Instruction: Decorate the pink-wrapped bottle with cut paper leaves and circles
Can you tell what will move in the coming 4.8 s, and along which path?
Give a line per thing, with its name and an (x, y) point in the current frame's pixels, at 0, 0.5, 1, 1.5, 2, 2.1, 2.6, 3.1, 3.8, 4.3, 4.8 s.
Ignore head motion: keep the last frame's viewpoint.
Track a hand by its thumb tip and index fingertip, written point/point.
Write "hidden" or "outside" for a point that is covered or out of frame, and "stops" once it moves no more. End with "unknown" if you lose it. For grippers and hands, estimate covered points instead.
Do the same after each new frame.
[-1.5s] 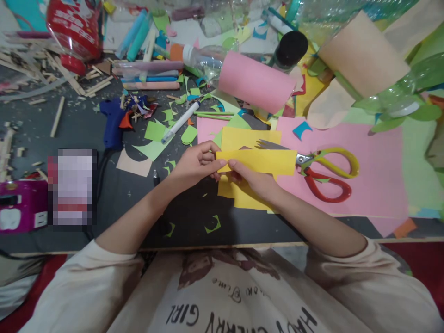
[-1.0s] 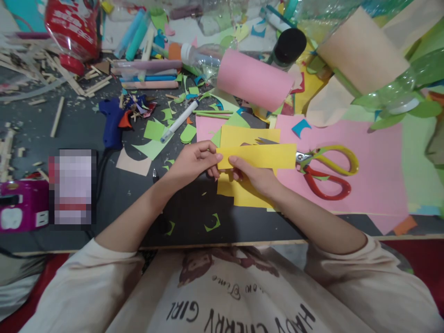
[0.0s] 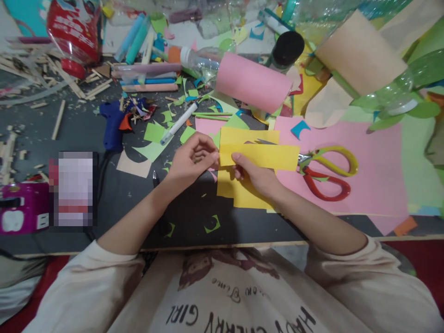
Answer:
yellow paper strip: (259, 156) (257, 158) (257, 158) (257, 157) (257, 156) (257, 156) (256, 157) (255, 157) (256, 157) (256, 145) (237, 136)
left hand: (222, 156)/(212, 151) (219, 158)/(220, 159) (220, 158)/(222, 156) (221, 158)/(216, 153) (218, 157)/(225, 160) (219, 157)/(224, 159) (219, 158)/(224, 154) (221, 160)/(226, 151) (220, 162)/(225, 145) (217, 156)/(222, 143) (225, 162)/(218, 173)
right hand: (229, 151)/(235, 176) (230, 151)/(236, 176) (229, 151)/(235, 177) (230, 150)/(234, 172) (231, 150)/(234, 173) (232, 150)/(234, 173) (229, 150)/(234, 175) (230, 150)/(235, 174) (229, 151)/(234, 173) (230, 155)/(234, 170) (234, 147)/(243, 159)

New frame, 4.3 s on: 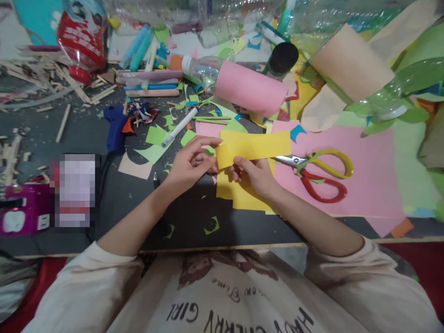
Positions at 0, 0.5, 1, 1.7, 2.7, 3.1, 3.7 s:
yellow paper strip: (254, 148) (236, 139) (218, 143) (210, 133) (224, 128) stops
scissors with red and yellow handles: (303, 165) (303, 165) (303, 165) (303, 164) (273, 171) stops
left hand: (217, 158)/(221, 146) (225, 163)/(218, 175) (213, 158)/(219, 150) (212, 157)/(216, 141) (216, 168)/(226, 147) stops
right hand: (230, 157)/(233, 172) (233, 150)/(242, 161) (242, 169)/(246, 175) (314, 172)/(299, 155) (276, 181)/(273, 168) (267, 182)/(270, 172) (265, 183)/(281, 183)

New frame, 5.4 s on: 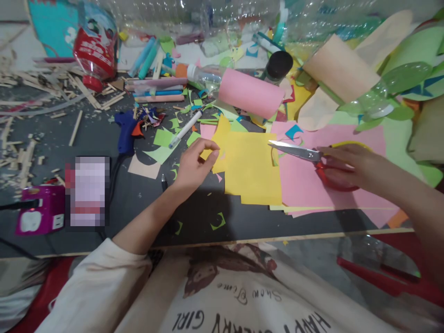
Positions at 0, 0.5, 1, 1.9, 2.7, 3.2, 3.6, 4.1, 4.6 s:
yellow paper strip: (220, 136) (215, 136) (203, 137) (212, 139) (222, 153) (220, 160) (218, 162) stops
pink-wrapped plastic bottle: (239, 90) (239, 90) (250, 80) (268, 156) (277, 158) (278, 163) stops
left hand: (216, 151)/(217, 153) (216, 148)/(203, 141) (206, 139)/(194, 149) (217, 149)/(204, 154) (224, 159)/(216, 142) (229, 171)/(227, 147) (230, 172)/(228, 150) (232, 175)/(228, 152) (233, 175)/(227, 151)
right hand: (326, 165)/(315, 154) (262, 101)/(270, 72) (255, 118)/(261, 76) (252, 159)/(246, 135) (253, 163)/(246, 141) (251, 171)/(245, 148) (248, 172)/(245, 149) (231, 178)/(239, 140) (231, 175)/(240, 153)

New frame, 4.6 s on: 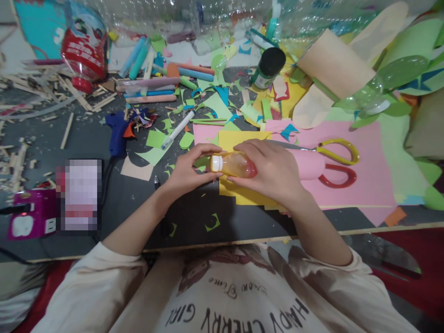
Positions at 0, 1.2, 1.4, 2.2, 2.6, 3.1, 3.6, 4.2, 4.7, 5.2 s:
left hand: (225, 176)/(219, 152) (223, 175)/(220, 156) (223, 176)/(220, 155) (224, 174)/(221, 154) (220, 170)/(221, 149) (214, 154)/(214, 155) (215, 155)/(210, 159) (217, 154)/(214, 153) (215, 154)/(209, 156) (215, 167)/(209, 169)

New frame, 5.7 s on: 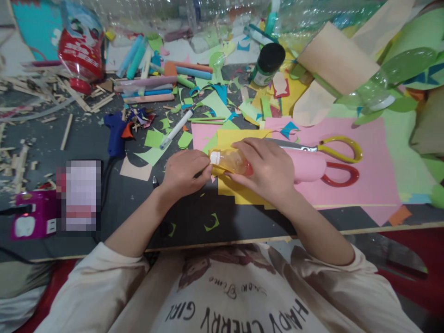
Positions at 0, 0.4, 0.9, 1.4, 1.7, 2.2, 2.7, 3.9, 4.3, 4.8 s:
left hand: (208, 165)/(209, 169) (211, 163)/(209, 164) (209, 159)/(208, 164) (208, 162)/(207, 169) (204, 160)/(205, 161) (208, 154)/(205, 165) (210, 154)/(208, 163) (216, 152)/(208, 159) (214, 154)/(206, 154) (214, 156)/(206, 152)

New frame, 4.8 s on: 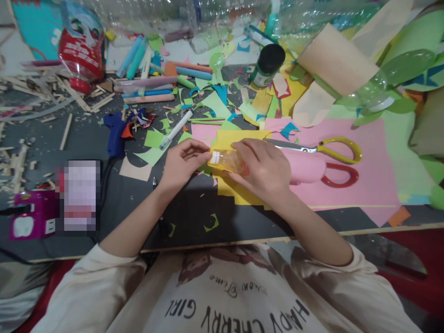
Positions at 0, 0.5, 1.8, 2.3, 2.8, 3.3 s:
yellow paper strip: (210, 161) (208, 165) (212, 161) (213, 160) (199, 171) (195, 179)
pink-wrapped plastic bottle: (268, 164) (266, 164) (270, 163) (271, 162) (259, 169) (251, 173)
left hand: (214, 156)/(205, 152) (213, 159)/(206, 155) (216, 159)/(214, 150) (215, 161)/(216, 144) (189, 150)/(209, 133) (189, 153)/(216, 139)
right hand: (225, 167)/(230, 147) (222, 170)/(227, 152) (225, 167)/(233, 146) (228, 166)/(234, 143) (220, 174)/(224, 152) (210, 179)/(211, 161)

